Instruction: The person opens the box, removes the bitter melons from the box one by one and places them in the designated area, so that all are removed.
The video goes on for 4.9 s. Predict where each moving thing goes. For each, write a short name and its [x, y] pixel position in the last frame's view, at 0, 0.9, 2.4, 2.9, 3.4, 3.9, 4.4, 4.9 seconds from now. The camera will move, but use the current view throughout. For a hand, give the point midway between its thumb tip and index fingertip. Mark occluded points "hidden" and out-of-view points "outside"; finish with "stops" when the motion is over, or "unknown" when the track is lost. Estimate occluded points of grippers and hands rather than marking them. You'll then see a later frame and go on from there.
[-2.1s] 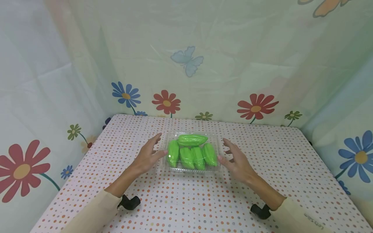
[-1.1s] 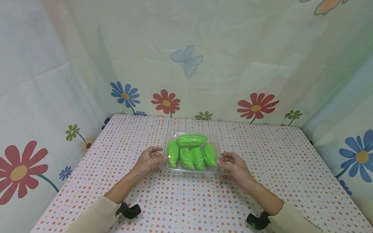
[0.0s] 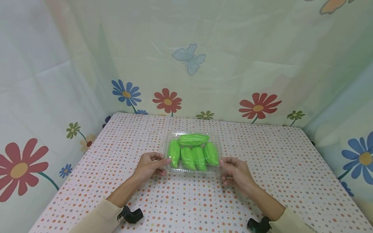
right hand: [227, 162] [227, 167] [224, 168] [230, 168] [231, 157] [235, 142] [235, 129] [235, 121]

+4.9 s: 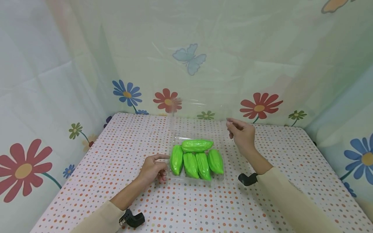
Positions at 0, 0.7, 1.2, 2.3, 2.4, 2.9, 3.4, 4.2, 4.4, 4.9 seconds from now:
left hand: [176, 163] [177, 165] [177, 165] [173, 144] [174, 142] [178, 138] [179, 141] [178, 140] [179, 135] [181, 138]
right hand: [235, 121] [230, 126] [228, 131] [231, 125] [228, 126] [210, 139] [204, 149] stops

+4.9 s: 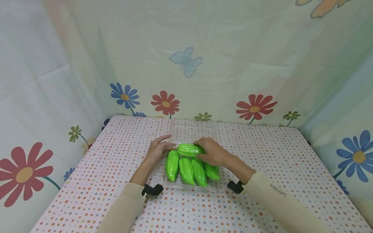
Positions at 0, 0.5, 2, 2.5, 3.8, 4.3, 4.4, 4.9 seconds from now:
green bitter melon: [192, 150] [193, 143] [226, 140] [230, 140] [234, 151] [233, 155] stops
right hand: [202, 150] [204, 144] [239, 131] [243, 132] [249, 147] [245, 152] stops

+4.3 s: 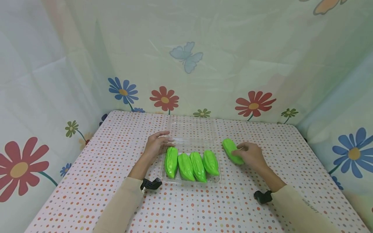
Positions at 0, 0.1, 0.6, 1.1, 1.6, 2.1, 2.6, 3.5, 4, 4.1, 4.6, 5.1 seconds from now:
right hand: [243, 149] [243, 149] [242, 150] [240, 151] [240, 150] [241, 145] [241, 136] [216, 152] [213, 159] stops

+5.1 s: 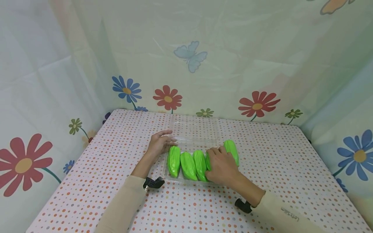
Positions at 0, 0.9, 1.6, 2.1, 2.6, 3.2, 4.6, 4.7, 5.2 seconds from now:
green bitter melon: [209, 161] [208, 158] [211, 151] [215, 149] [222, 146] [234, 145] [243, 147] stops
right hand: [217, 161] [217, 157] [218, 150] [224, 147] [231, 144] [244, 141] [256, 144] [256, 145] [256, 147]

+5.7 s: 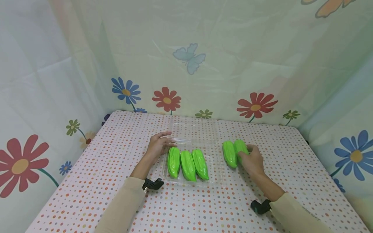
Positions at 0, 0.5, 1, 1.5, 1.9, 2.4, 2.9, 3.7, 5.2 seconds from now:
right hand: [254, 149] [255, 144] [250, 139] [238, 139] [228, 140] [217, 143] [211, 145] [208, 149] [207, 150]

